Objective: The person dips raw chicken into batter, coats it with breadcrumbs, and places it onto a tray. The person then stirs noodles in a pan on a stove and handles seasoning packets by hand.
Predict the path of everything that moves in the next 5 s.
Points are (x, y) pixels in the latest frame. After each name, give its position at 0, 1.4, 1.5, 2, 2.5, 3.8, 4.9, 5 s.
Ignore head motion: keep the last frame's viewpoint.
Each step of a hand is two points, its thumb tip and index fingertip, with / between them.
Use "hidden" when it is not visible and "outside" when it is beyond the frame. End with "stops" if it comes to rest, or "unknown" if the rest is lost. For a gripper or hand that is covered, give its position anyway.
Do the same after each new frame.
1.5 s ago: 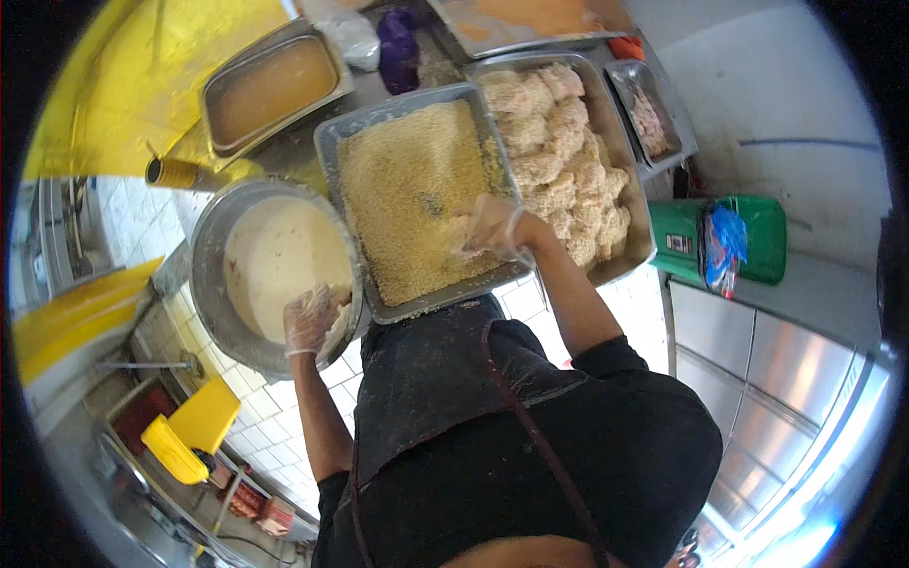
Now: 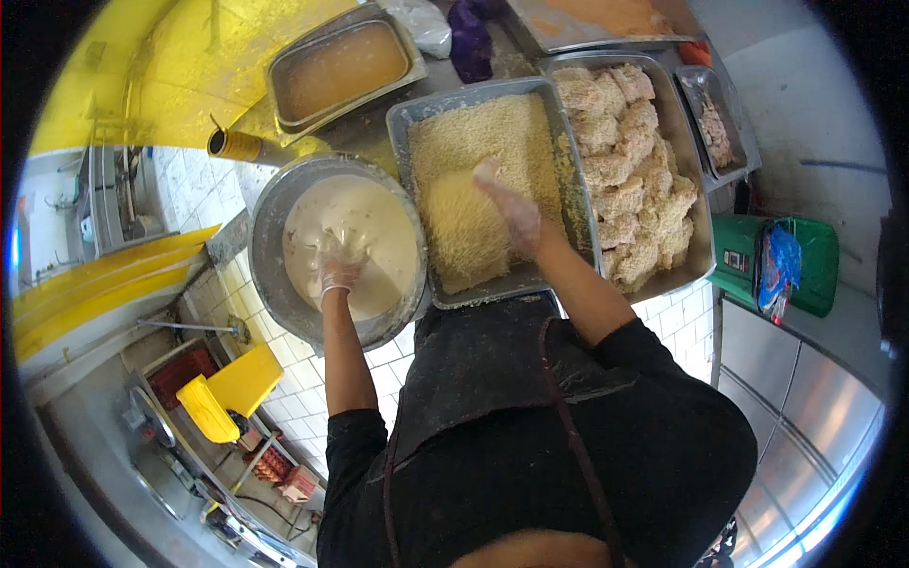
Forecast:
left hand: (367, 253)/(337, 231) (417, 266)/(414, 255) (412, 272)/(409, 261) (406, 273)/(399, 258) (400, 269)/(398, 259) (381, 273)/(355, 265) (514, 337)/(474, 300) (522, 329)/(478, 290)
right hand: (487, 176)/(479, 173) (463, 216)/(454, 200) (491, 199)/(472, 199) (473, 201)/(484, 185) (515, 236)/(515, 204) (360, 266)/(323, 243) (470, 206)/(487, 154) (488, 211)/(498, 157)

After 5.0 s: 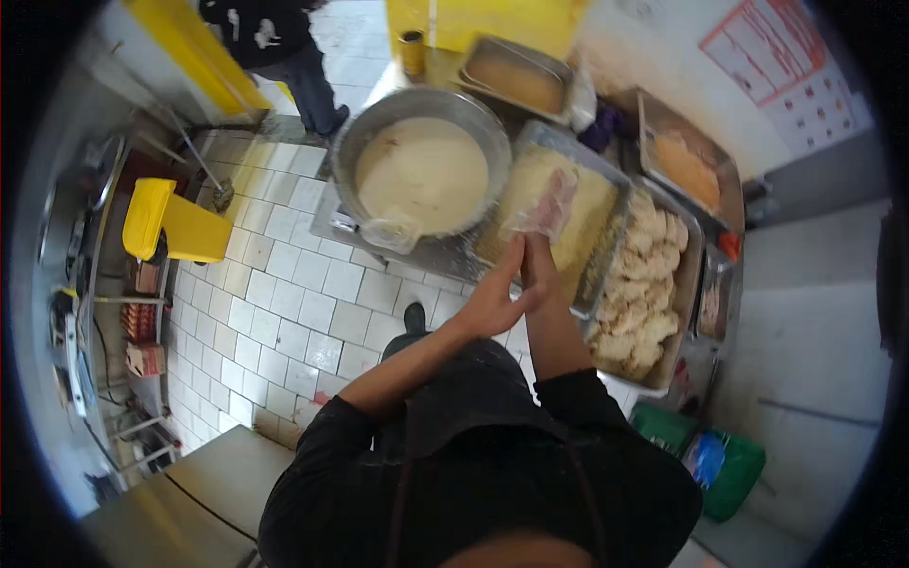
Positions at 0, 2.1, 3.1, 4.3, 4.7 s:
left hand: (539, 292)/(523, 245) (200, 376)/(203, 382) (162, 442)/(165, 439) (123, 429)/(128, 429) (131, 443)/(137, 446)
right hand: (570, 198)/(588, 182) (218, 170)/(218, 172) (133, 333)/(138, 333) (139, 374)/(142, 374) (135, 352)/(139, 353)

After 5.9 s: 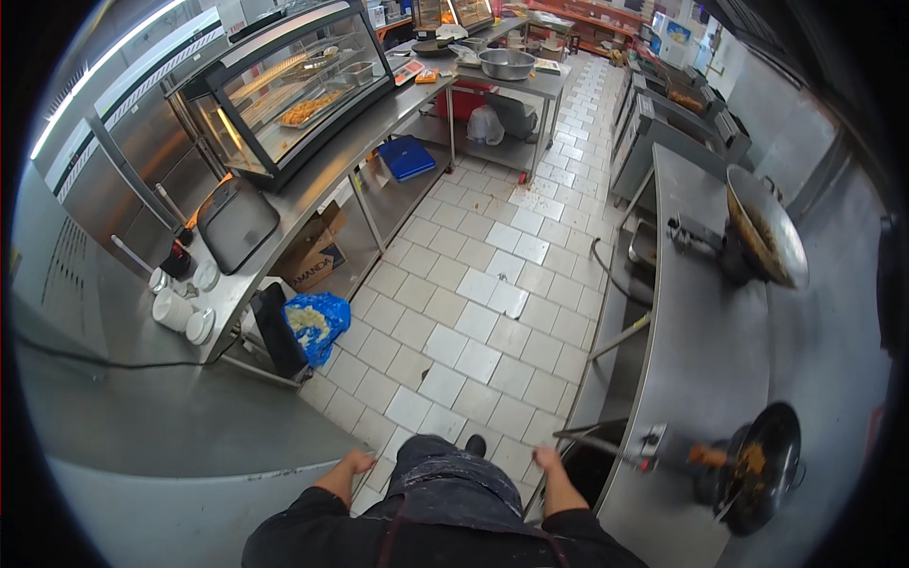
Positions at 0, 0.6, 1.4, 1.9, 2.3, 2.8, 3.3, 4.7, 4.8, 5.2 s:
small square steel food container: hidden hidden (476, 41) (476, 41) (476, 41) (473, 44) (443, 18) (449, 267) (434, 276) (382, 310)
metal tongs: hidden hidden hidden (479, 36) (479, 36) (479, 43) (446, 12) (411, 243) (413, 252) (356, 288)
left hand: (378, 463)/(371, 469) (428, 245)/(426, 252) (432, 181)/(433, 182) (431, 112)/(430, 122) (459, 46)/(459, 50) (463, 47)/(463, 48) (434, 25)/(434, 26) (484, 267)/(482, 266) (468, 284)/(466, 282) (415, 328)/(413, 326)
right hand: (532, 454)/(535, 459) (550, 341)/(552, 331) (508, 56)/(505, 58) (503, 82)/(504, 84) (501, 68)/(502, 68) (492, 40)/(493, 39) outside (401, 230)/(396, 242) (398, 238)/(394, 248) (349, 269)/(343, 280)

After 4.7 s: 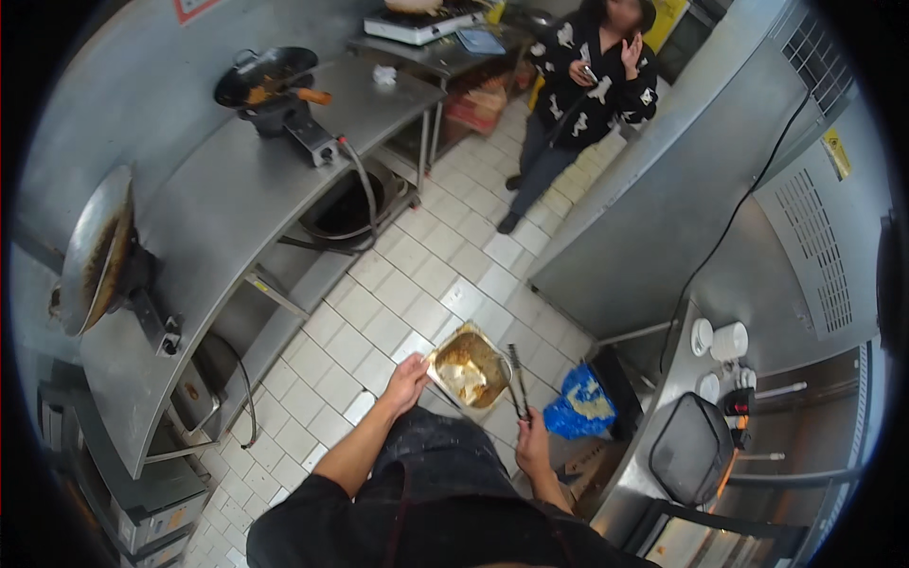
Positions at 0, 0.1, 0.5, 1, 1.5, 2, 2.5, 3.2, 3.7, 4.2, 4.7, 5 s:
small square steel food container: (469, 369) (488, 359) (544, 332) (605, 309) (602, 289) (562, 206) (543, 125) (447, 55) stops
metal tongs: (518, 382) (512, 383) (572, 349) (614, 328) (630, 308) (586, 212) (570, 114) (510, 4) outside outside (460, 0) (441, 3)
left hand: (427, 363)/(430, 367) (450, 346)/(452, 351) (511, 311)/(512, 315) (579, 288)/(578, 292) (580, 267)/(581, 270) (537, 191)/(539, 193) (516, 116)/(518, 118) (436, 66)/(437, 66) (475, 94)/(470, 104) (522, 111)/(522, 116) (511, 103)/(511, 109) (510, 100)/(510, 104)
right hand: (520, 426)/(525, 413) (521, 422)/(526, 413) (575, 388)/(579, 379) (617, 366)/(615, 359) (623, 345)/(624, 342) (598, 248)/(596, 247) (579, 143)/(577, 145) (511, 11)/(509, 7) (466, 1)/outside outside outside (455, 1)/(447, 1)

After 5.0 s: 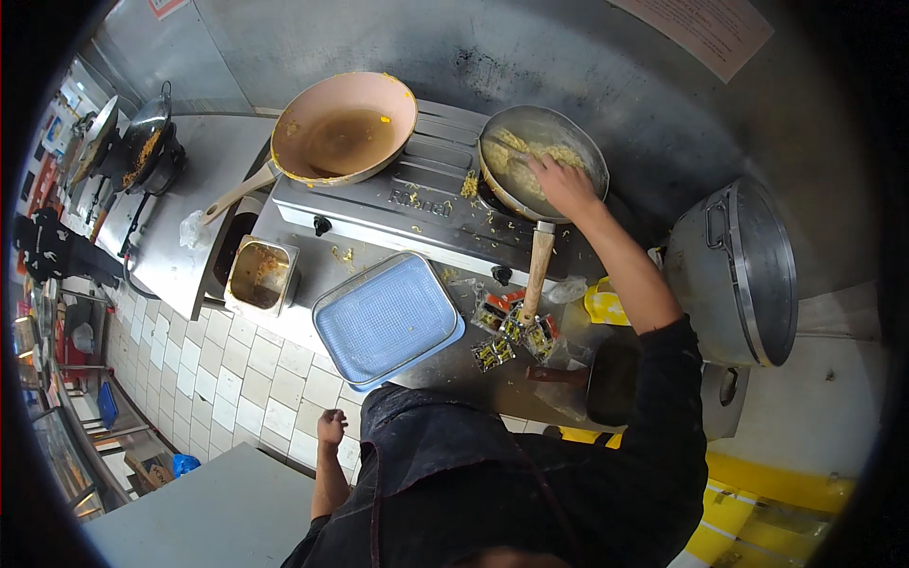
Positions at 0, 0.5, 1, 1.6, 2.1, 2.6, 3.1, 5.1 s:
small square steel food container: (261, 274) (261, 274) (261, 274) (261, 274) (298, 275) (396, 302) stops
metal tongs: (514, 151) (566, 182) (574, 177) (337, 305) (324, 246) (449, 267) (575, 187) (450, 357)
blue tray with wire mesh basket: (386, 319) (387, 320) (368, 350) (313, 377) (265, 366) (294, 296) (291, 286) (292, 296)
foil seasoning packets: (493, 354) (493, 354) (493, 354) (493, 354) (493, 354) (493, 354) (493, 354) (467, 390)
left hand: (338, 408)/(341, 409) (348, 363)/(348, 363) (337, 404)/(342, 390) (289, 423)/(297, 409) (226, 400)/(237, 388) (240, 310)/(254, 308) (262, 325)/(248, 319) (335, 472)/(328, 461)
right hand: (550, 178)/(536, 159) (602, 178)/(603, 188) (598, 179)/(602, 175) (359, 290)/(373, 292) (333, 286)/(349, 293) (474, 313)/(497, 315) (598, 203)/(594, 189) (473, 395)/(479, 384)

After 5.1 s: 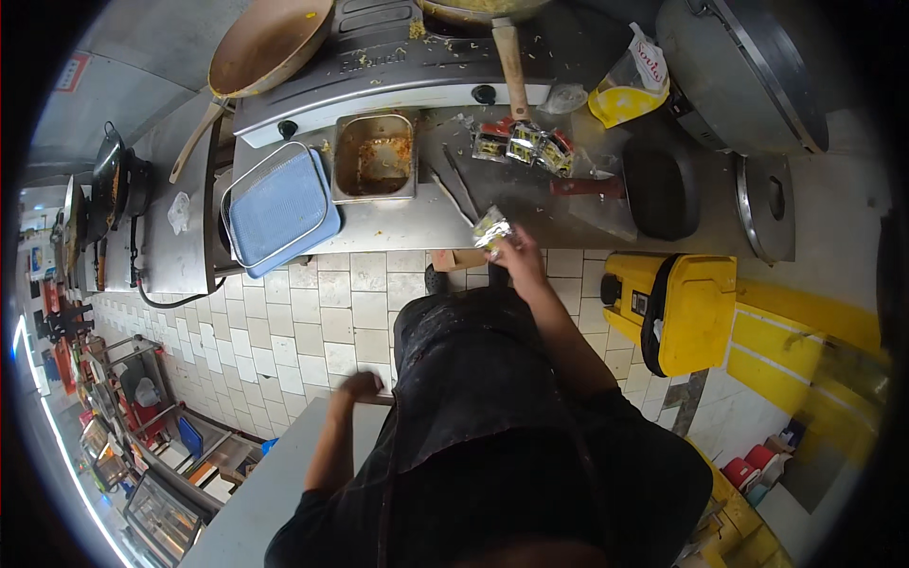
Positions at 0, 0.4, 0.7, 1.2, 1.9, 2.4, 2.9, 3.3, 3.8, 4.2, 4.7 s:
foil seasoning packets: (491, 230) (511, 253) (552, 217) (527, 230) (443, 266) (479, 242) (483, 226) (494, 208) (485, 225) (631, 244) (620, 286)
left hand: (389, 382)/(380, 374) (507, 253)/(510, 241) (487, 232)/(475, 202) (455, 257)/(454, 242) (430, 248)/(431, 257) (469, 237)/(469, 233) (476, 221)/(472, 219) (486, 210)/(484, 205) (487, 219)/(482, 219) (540, 190)/(538, 174) (553, 170)/(554, 145)
right hand: (500, 236)/(504, 223) (514, 266)/(513, 252) (558, 221)/(551, 213) (536, 218)/(535, 223) (529, 156)/(535, 149) (521, 157)/(522, 160) (522, 161)/(526, 156) (494, 188)/(496, 184) (496, 215)/(499, 213) (633, 244)/(635, 245) (632, 282)/(634, 284)

